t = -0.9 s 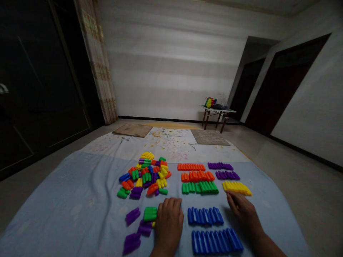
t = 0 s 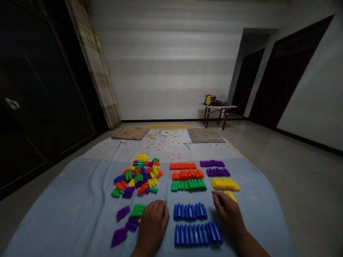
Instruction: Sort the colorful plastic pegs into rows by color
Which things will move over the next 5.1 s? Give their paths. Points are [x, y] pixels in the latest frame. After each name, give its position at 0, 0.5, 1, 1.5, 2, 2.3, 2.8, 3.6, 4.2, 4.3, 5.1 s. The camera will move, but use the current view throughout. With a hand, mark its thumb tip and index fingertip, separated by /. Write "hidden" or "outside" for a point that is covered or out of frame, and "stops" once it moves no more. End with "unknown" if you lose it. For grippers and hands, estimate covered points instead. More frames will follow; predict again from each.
orange peg block: [143, 188] [143, 188] [145, 183] [164, 185] [164, 183] [166, 179] [175, 172] [177, 174] stops
yellow peg block: [153, 183] [153, 183] [153, 183] [153, 183] [153, 183] [153, 183] [153, 183] [153, 183] [156, 186] [156, 187] [160, 192]
left hand: [167, 210]/[168, 206] [146, 193]/[146, 186] [147, 181]/[146, 180] [163, 183]/[161, 180] [163, 189]/[165, 178] [165, 183]/[165, 176] [172, 177]/[174, 169] [153, 172]/[153, 171] [160, 172]/[157, 171] [158, 171]/[157, 171] [156, 192]/[156, 189]
right hand: [215, 198]/[211, 194] [218, 196]/[214, 191] [218, 195]/[214, 191] [219, 192]/[214, 190] [218, 191]/[214, 189] [218, 192]/[214, 189] [218, 191]/[214, 189] [219, 192]/[215, 189] [218, 192]/[214, 189] [219, 192]/[214, 189] [222, 190]/[218, 187]

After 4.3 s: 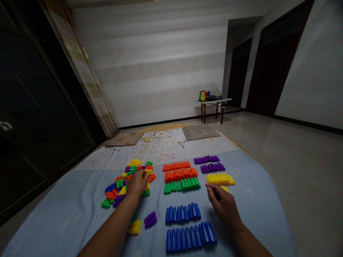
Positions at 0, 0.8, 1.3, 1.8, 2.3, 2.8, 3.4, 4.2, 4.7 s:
yellow peg block: [148, 192] [152, 197] [156, 196] [156, 199] [155, 200] [154, 199] [192, 179] [232, 189] [235, 192]
left hand: [148, 175]/[149, 175] [147, 198]/[147, 195] [155, 201]/[157, 190] [152, 204]/[154, 197] [143, 204]/[147, 197] [150, 207]/[150, 199] [151, 207]/[151, 201] stops
right hand: [209, 190]/[205, 187] [213, 188]/[210, 185] [218, 184]/[214, 182] [215, 186]/[212, 183] [195, 192]/[192, 191] [150, 207]/[151, 194] [191, 185]/[187, 173] [237, 195]/[227, 189] [216, 196]/[209, 187]

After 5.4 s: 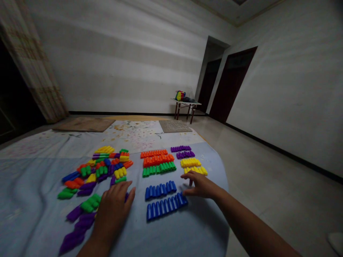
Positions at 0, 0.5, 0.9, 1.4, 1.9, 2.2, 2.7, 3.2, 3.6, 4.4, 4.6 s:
green peg block: hidden hidden hidden hidden hidden hidden [109, 193] [116, 194] [116, 194] [158, 180] [157, 181]
left hand: [135, 190]/[132, 182] [128, 189]/[130, 184] [84, 190]/[86, 186] [64, 198]/[70, 193] [66, 198]/[73, 193] [64, 198]/[73, 194] [66, 197]/[74, 192] [68, 196]/[76, 191] [70, 194]/[77, 191] [74, 192]/[79, 191] [74, 193]/[78, 191]
right hand: [184, 195]/[181, 178] [175, 185]/[173, 178] [145, 189]/[141, 183] [119, 173]/[116, 166] [91, 168]/[100, 158] [94, 180]/[96, 172] [102, 189]/[109, 181] [123, 197]/[110, 193] [113, 204]/[115, 190] [161, 183]/[154, 178] [162, 182]/[153, 178]

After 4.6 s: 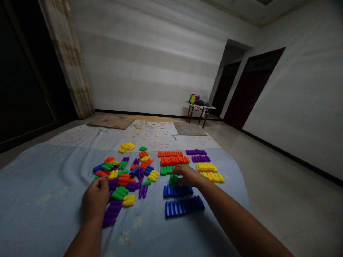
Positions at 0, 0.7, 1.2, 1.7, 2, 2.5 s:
left hand: [106, 178]/[107, 178] [104, 179]/[105, 178] [97, 179]/[97, 176] [111, 165]/[114, 163] [101, 168]/[104, 167] [88, 180]/[92, 179]
right hand: [179, 181]/[171, 176] [182, 174]/[179, 172] [192, 174]/[188, 172] [192, 177]/[188, 173] [191, 177]/[188, 174] [169, 174]/[165, 173]

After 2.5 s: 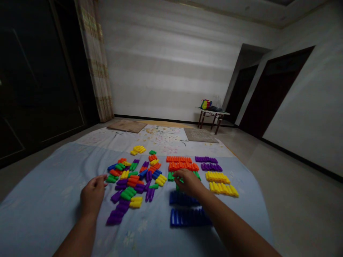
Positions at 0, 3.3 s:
yellow peg block: [161, 181] [213, 175]
right hand: [176, 180]/[173, 178] [214, 175]/[208, 168]

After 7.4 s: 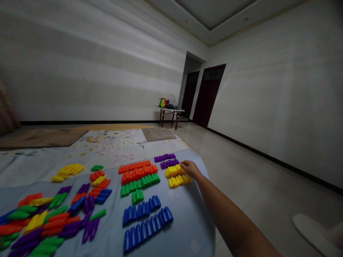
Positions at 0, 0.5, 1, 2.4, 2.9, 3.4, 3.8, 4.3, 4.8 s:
green peg block: [47, 248] [47, 248] [47, 248] outside outside outside [103, 230] [139, 183] [138, 185]
right hand: [181, 165]/[179, 165] [182, 166]/[180, 166] [132, 192]/[129, 190] outside outside outside [107, 243]/[102, 219] [141, 189]/[136, 183] [141, 188]/[137, 184]

